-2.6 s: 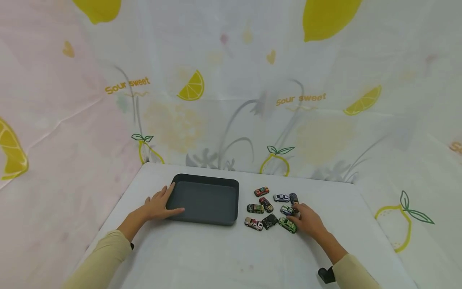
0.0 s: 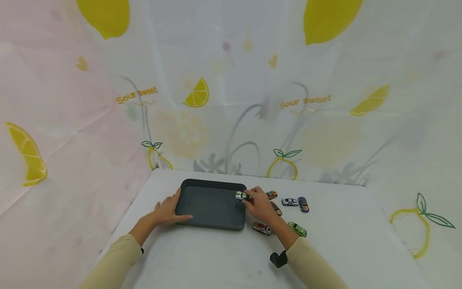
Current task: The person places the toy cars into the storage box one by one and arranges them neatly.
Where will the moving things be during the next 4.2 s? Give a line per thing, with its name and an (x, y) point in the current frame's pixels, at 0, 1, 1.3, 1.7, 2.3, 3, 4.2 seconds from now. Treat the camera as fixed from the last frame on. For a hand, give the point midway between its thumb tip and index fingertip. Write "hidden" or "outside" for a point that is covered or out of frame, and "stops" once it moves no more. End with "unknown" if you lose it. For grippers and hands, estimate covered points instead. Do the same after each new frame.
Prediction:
white, blue and green toy car: (243, 196) (213, 199) (207, 201) (200, 204) (195, 206) (190, 206) (186, 207)
right hand: (239, 198) (209, 201) (202, 204) (195, 206) (189, 208) (186, 207) (184, 209)

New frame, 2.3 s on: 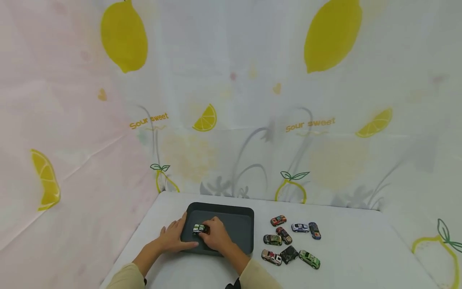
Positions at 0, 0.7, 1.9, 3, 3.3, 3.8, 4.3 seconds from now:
white, blue and green toy car: (201, 229) (196, 229) (192, 229) stops

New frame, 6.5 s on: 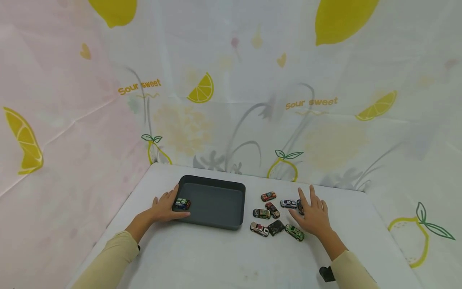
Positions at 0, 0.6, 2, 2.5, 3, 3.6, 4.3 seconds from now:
bright green toy car: (295, 232) (295, 232) (294, 231) (295, 231) (295, 227) (288, 214) (270, 205)
right hand: (291, 201) (306, 209) (290, 235) (292, 236) (292, 231) (284, 217) (266, 208)

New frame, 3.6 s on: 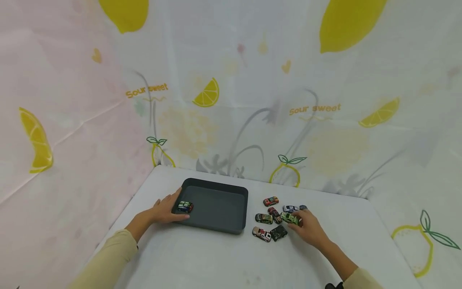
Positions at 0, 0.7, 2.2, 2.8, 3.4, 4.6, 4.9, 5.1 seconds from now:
bright green toy car: (290, 218) (273, 209) (230, 192) (205, 191) (199, 193) (193, 198) stops
right hand: (287, 222) (269, 212) (226, 195) (200, 194) (195, 196) (192, 199) stops

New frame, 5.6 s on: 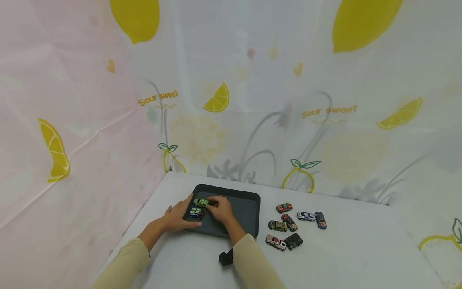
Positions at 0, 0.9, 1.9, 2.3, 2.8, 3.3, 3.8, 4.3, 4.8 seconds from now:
right hand: (202, 204) (202, 205) (203, 202) (208, 192) (220, 190) (241, 193) (255, 199) (267, 208) (271, 217)

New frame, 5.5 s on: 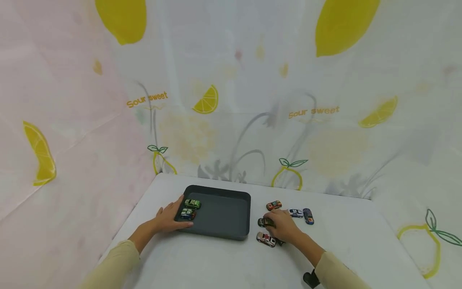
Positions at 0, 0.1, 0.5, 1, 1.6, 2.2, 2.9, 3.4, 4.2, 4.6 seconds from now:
black and yellow-green toy car: (266, 222) (266, 221) (265, 210) (262, 205) (253, 199) (231, 195) (223, 194) (216, 195) (205, 197) (203, 196)
right hand: (262, 223) (261, 223) (261, 213) (257, 206) (247, 199) (224, 196) (218, 197) (211, 198) (203, 199) (200, 199)

